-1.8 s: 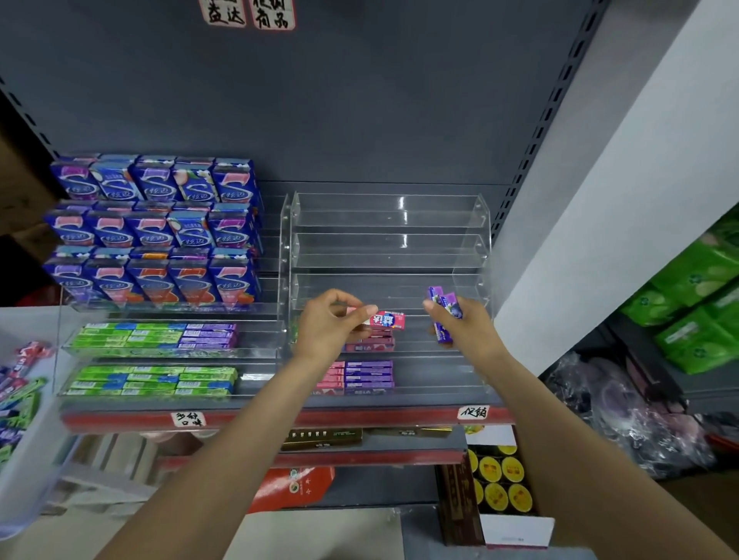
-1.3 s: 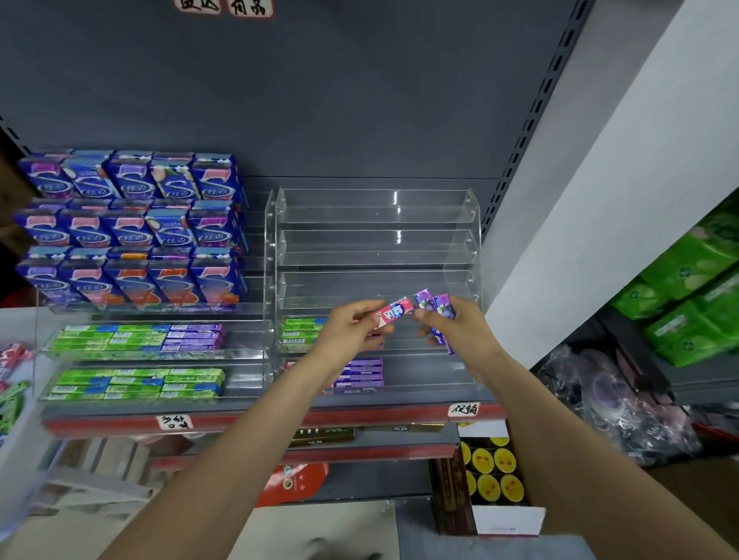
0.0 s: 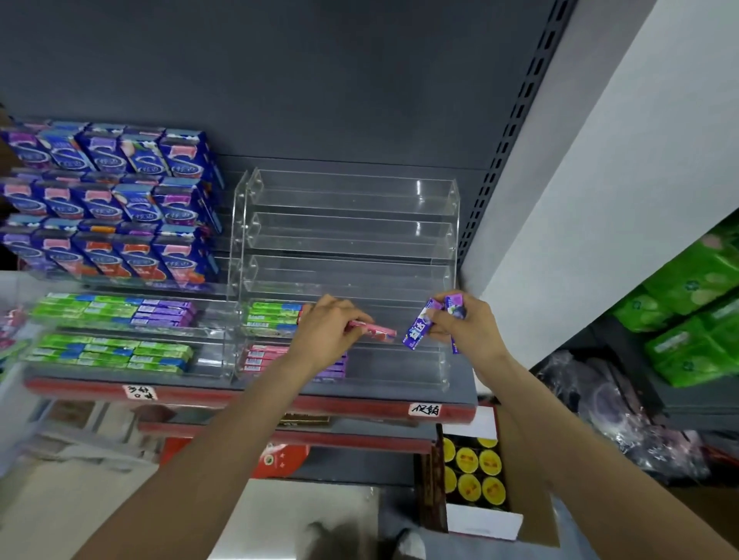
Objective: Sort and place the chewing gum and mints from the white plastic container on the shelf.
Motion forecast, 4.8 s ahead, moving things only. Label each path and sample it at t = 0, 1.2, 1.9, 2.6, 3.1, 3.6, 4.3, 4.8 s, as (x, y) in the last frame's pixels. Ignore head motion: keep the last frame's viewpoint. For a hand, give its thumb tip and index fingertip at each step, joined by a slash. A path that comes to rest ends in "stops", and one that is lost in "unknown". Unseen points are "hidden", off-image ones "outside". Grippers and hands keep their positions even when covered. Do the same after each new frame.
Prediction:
purple gum pack: (420, 324) (393, 333) (371, 378) (368, 375) (370, 368) (373, 380) (367, 378) (367, 378)
purple gum pack: (455, 312) (435, 338) (416, 370) (393, 356) (393, 354) (399, 350) (375, 366) (370, 369)
left hand: (369, 324)/(376, 312) (374, 345)/(380, 331) (356, 371)/(364, 357) (341, 373)/(354, 351) (354, 376)/(359, 346) (356, 378)/(372, 359) (340, 379)/(361, 364) (348, 378)/(364, 352)
right hand: (429, 311)/(430, 301) (405, 326)/(410, 321) (418, 347)/(413, 346) (410, 349)/(412, 346) (408, 353)/(411, 347) (417, 349)/(419, 344) (399, 364)/(393, 359) (378, 373)/(380, 361)

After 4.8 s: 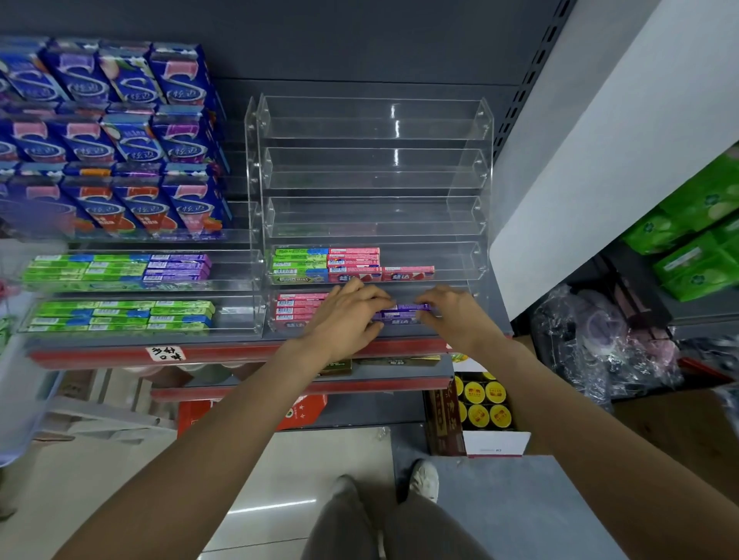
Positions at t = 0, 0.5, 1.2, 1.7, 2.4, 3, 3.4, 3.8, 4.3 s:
purple gum pack: hidden hidden hidden hidden outside outside outside outside (61, 266)
purple gum pack: hidden hidden hidden hidden hidden (3, 349) outside outside (135, 271)
left hand: (387, 317)/(399, 291) (386, 318)/(396, 290) (310, 301)/(314, 283) outside outside outside outside outside (50, 272)/(33, 255)
right hand: (416, 310)/(414, 300) (414, 319)/(413, 296) (360, 293)/(350, 280) outside (20, 354)/(19, 330) (7, 354)/(9, 347) outside outside (155, 262)/(157, 249)

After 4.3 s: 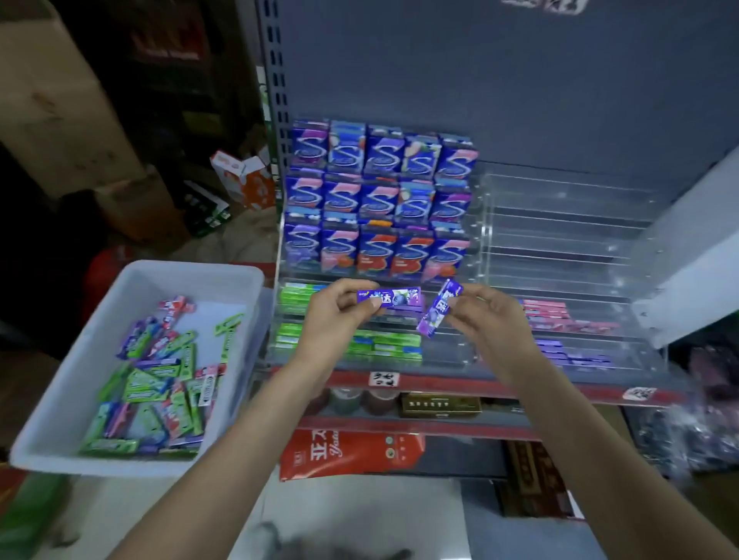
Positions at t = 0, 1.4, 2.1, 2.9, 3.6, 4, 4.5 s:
purple gum pack: (389, 298) (594, 340) (593, 347) (620, 339) (603, 346) (604, 347) (591, 346)
purple gum pack: (439, 307) (607, 345) (585, 355) (596, 353) stops
left hand: (377, 301)/(378, 288) (584, 338)/(586, 326) (580, 345)/(585, 332) (597, 346)/(588, 330) (580, 366)/(584, 340) (567, 364)/(565, 339) (558, 360)/(553, 335)
right hand: (449, 301)/(448, 290) (622, 350)/(602, 336) (597, 352)/(576, 340) (645, 341)/(636, 333) (624, 347)/(609, 335) (622, 355)/(613, 343) (605, 362)/(595, 341)

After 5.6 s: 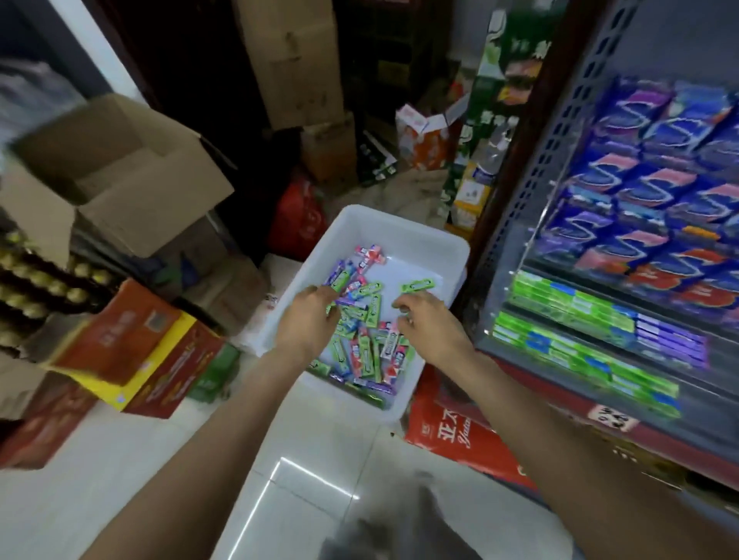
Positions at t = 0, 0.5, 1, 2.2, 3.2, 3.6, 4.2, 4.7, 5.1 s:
pink gum pack: hidden hidden (376, 283) (406, 225) outside outside outside outside outside
pink gum pack: (368, 259) (368, 259) (368, 259) (387, 244) outside outside outside outside outside
pink gum pack: hidden (370, 254) (370, 254) (383, 248) outside outside outside outside outside
left hand: (335, 304)/(338, 295) (341, 303)/(342, 268) (350, 292)/(350, 256) (382, 247)/(381, 247) outside outside outside outside outside
right hand: (400, 316)/(393, 305) (361, 296)/(362, 271) (384, 288)/(387, 283) (418, 239)/(416, 235) outside outside outside outside outside

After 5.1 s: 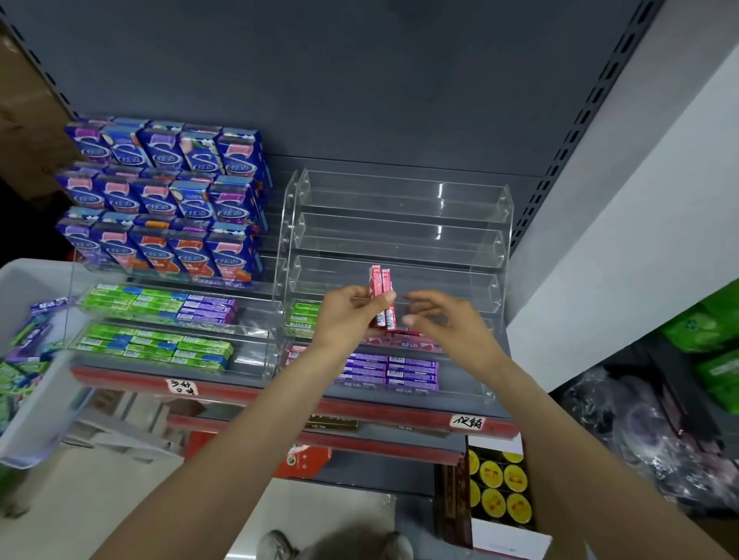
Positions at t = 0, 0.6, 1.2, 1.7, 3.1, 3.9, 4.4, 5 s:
pink gum pack: (388, 298) (417, 289) (448, 305) (428, 323) (417, 328) stops
pink gum pack: (376, 294) (370, 277) (376, 290) (368, 297) (445, 305) (474, 314) (453, 316) (438, 320)
left hand: (394, 294)/(386, 295) (378, 278)/(382, 277) (387, 290)/(386, 284) (379, 298)/(378, 293) (402, 303)/(404, 294) (393, 335)/(411, 311) stops
right hand: (403, 318)/(402, 295) (431, 306)/(423, 291) (443, 306)/(451, 295) (442, 326)/(435, 318) (459, 315)/(453, 306) (459, 319)/(475, 298) (458, 318)/(462, 312) (469, 330)/(466, 323)

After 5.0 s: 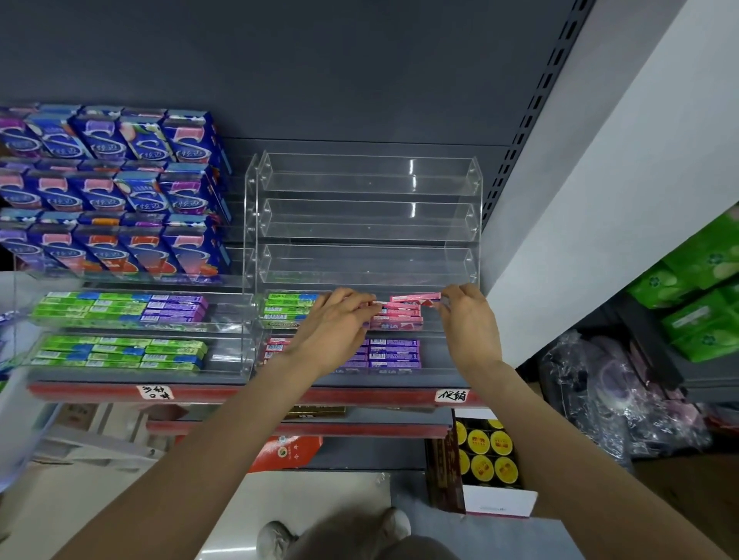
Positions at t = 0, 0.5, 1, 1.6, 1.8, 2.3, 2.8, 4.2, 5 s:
pink gum pack: (416, 298) (394, 300) (385, 300) (336, 310) hidden hidden hidden hidden hidden
green Doublemint gum pack: hidden hidden hidden hidden hidden (64, 326) (64, 326) (41, 334) (37, 335)
green Doublemint gum pack: hidden hidden hidden (19, 359) (19, 359) (19, 359) (19, 359) (32, 340) (30, 340)
left hand: (367, 320)/(383, 294) (359, 322)/(373, 290) (350, 319)/(357, 289) (117, 333)/(130, 314) outside outside outside (29, 349)/(31, 331) (30, 347)/(35, 322)
right hand: (447, 305)/(444, 298) (404, 314)/(412, 297) (392, 321)/(400, 296) (160, 323)/(165, 320) (5, 356)/(12, 350) outside (5, 378)/(21, 335) (34, 347)/(43, 331) (48, 353)/(54, 319)

